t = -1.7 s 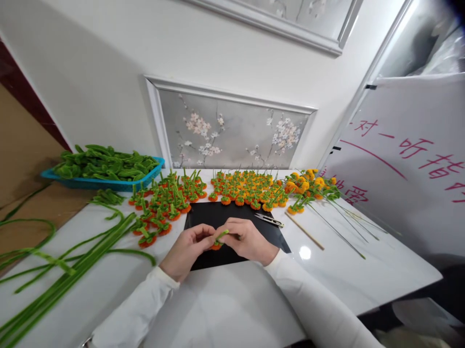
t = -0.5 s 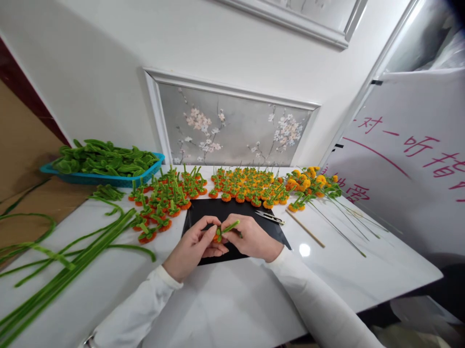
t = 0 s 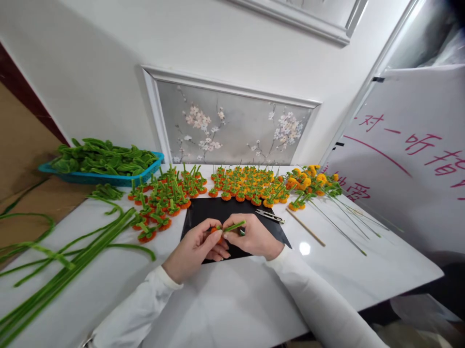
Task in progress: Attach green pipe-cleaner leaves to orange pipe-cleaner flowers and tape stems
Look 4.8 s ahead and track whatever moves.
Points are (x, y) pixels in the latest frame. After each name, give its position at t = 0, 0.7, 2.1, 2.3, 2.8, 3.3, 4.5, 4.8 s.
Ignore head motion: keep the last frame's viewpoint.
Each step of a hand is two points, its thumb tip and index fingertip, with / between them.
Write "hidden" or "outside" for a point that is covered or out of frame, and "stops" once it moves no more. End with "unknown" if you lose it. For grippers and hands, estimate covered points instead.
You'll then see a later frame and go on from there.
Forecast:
orange pipe-cleaner flower with green stem and leaf: (217, 231) (218, 237) (218, 235) (216, 235) (218, 239) (216, 249) (217, 250) (217, 255)
left hand: (226, 232)/(223, 231) (224, 234)/(220, 235) (218, 225)/(219, 244) (214, 221)/(222, 229) (220, 235)/(222, 235) (220, 244)/(222, 244) (227, 248)/(218, 252) (225, 250)/(218, 257)
right hand: (227, 235)/(224, 236) (227, 234)/(222, 238) (227, 230)/(223, 236) (226, 233)/(223, 237) (224, 232)/(222, 236) (224, 236)/(219, 243) (224, 237)/(221, 243) (221, 245)/(225, 246)

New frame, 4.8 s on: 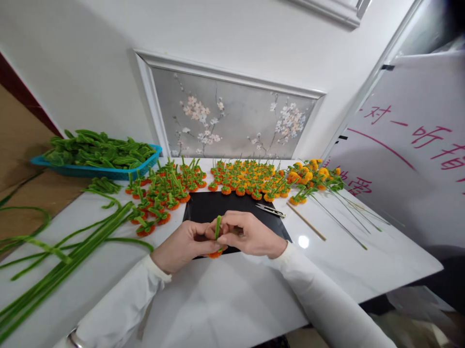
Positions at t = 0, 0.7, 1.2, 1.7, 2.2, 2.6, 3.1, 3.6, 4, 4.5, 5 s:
orange pipe-cleaner flower with green stem and leaf: (216, 249) (217, 236) (212, 235) (211, 245) (212, 248) (216, 256) (217, 240) (213, 241) (212, 233) (213, 246) (214, 252)
roll of green floral tape: hidden hidden (233, 237) hidden hidden hidden hidden (244, 230) hidden hidden hidden
left hand: (224, 244)/(217, 252) (227, 244)/(221, 226) (213, 218)/(219, 223) (223, 241)/(209, 245) (221, 237)/(217, 238) (225, 255)/(222, 254) (229, 250)/(221, 230) (217, 225)/(219, 235) (223, 236)/(217, 231) (223, 237)/(221, 241) (223, 245)/(214, 255)
right hand: (220, 240)/(224, 241) (223, 227)/(226, 232) (221, 226)/(226, 233) (221, 231)/(219, 237) (222, 230)/(216, 231) (217, 248)/(215, 250) (224, 228)/(228, 232) (222, 230)/(229, 236) (220, 232)/(224, 235) (221, 228)/(223, 232) (221, 238)/(222, 240)

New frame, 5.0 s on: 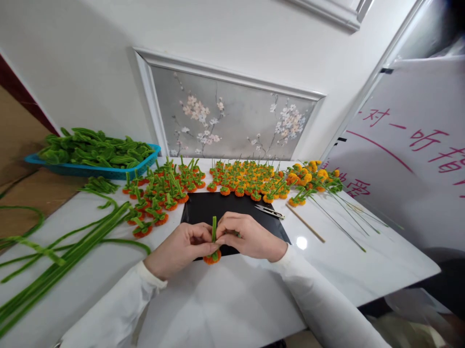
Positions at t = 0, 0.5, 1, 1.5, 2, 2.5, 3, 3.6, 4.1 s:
orange pipe-cleaner flower with green stem and leaf: (212, 254) (214, 252) (211, 260) (217, 245) (206, 241) (207, 254) (209, 241) (206, 261) (209, 258)
left hand: (221, 247)/(213, 257) (221, 245)/(218, 259) (221, 250)/(221, 260) (223, 240)/(217, 228) (222, 242)/(221, 234) (222, 247)/(220, 235) (223, 242)/(218, 242) (217, 255)/(214, 260) (221, 250)/(220, 230)
right hand: (220, 240)/(220, 242) (217, 245)/(222, 240) (217, 248)/(211, 250) (221, 233)/(224, 237) (216, 239)/(224, 244) (219, 236)/(213, 240) (220, 236)/(220, 240) (224, 241)/(215, 249) (218, 240)/(218, 244)

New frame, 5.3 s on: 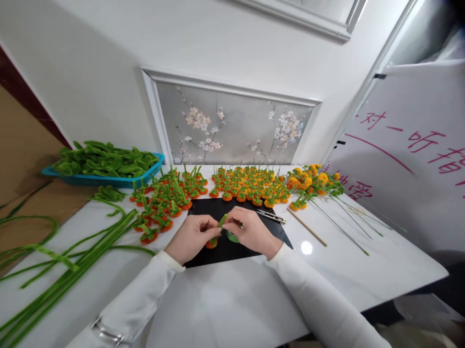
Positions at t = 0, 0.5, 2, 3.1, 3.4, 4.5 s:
orange pipe-cleaner flower with green stem and leaf: (212, 241) (210, 218) (215, 217) (218, 227) (221, 229) (217, 232)
left hand: (223, 229)/(219, 234) (223, 210)/(218, 216) (227, 208)/(224, 207) (227, 219)/(222, 210) (227, 218)/(223, 208) (226, 220)/(227, 200)
right hand: (226, 224)/(226, 228) (220, 209)/(222, 211) (227, 205)/(225, 206) (224, 213)/(224, 214) stops

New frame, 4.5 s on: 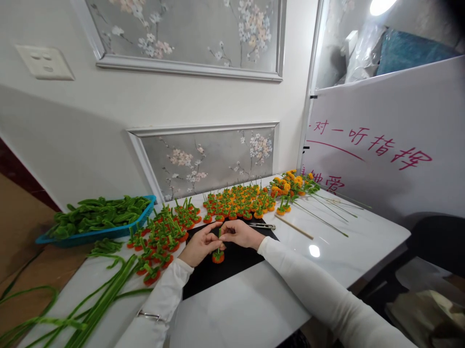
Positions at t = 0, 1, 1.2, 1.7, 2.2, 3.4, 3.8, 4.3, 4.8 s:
left hand: (224, 242)/(222, 224) (224, 241)/(220, 230) (224, 242)/(218, 238) (224, 241)/(222, 243) (224, 244)/(220, 233) (222, 240)/(222, 246) (221, 239)/(225, 232) stops
right hand: (220, 238)/(221, 238) (222, 236)/(217, 233) (221, 236)/(215, 230) (222, 236)/(219, 235) stops

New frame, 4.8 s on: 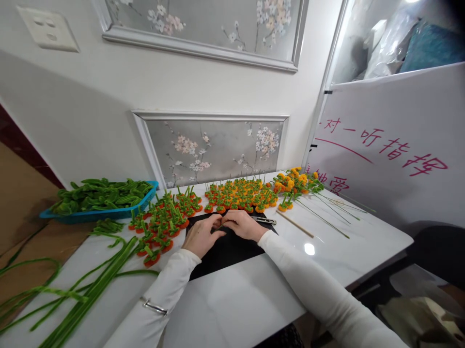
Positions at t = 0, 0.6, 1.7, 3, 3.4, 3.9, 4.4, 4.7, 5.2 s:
orange pipe-cleaner flower with green stem and leaf: hidden (209, 249) (204, 251) (204, 254) (204, 255) (200, 258) stops
small metal thread snips: (264, 219) (264, 219) (264, 219) (261, 220) (247, 217) (219, 247) stops
left hand: (223, 231)/(226, 220) (222, 231)/(221, 222) (221, 232)/(220, 236) (219, 227)/(217, 232) (216, 228)/(212, 228) (213, 232)/(208, 233) stops
right hand: (225, 224)/(221, 227) (222, 226)/(220, 229) (222, 228)/(221, 232) (258, 217)/(260, 217) (248, 220)/(244, 219) (214, 235)/(210, 246) (215, 233)/(212, 243) stops

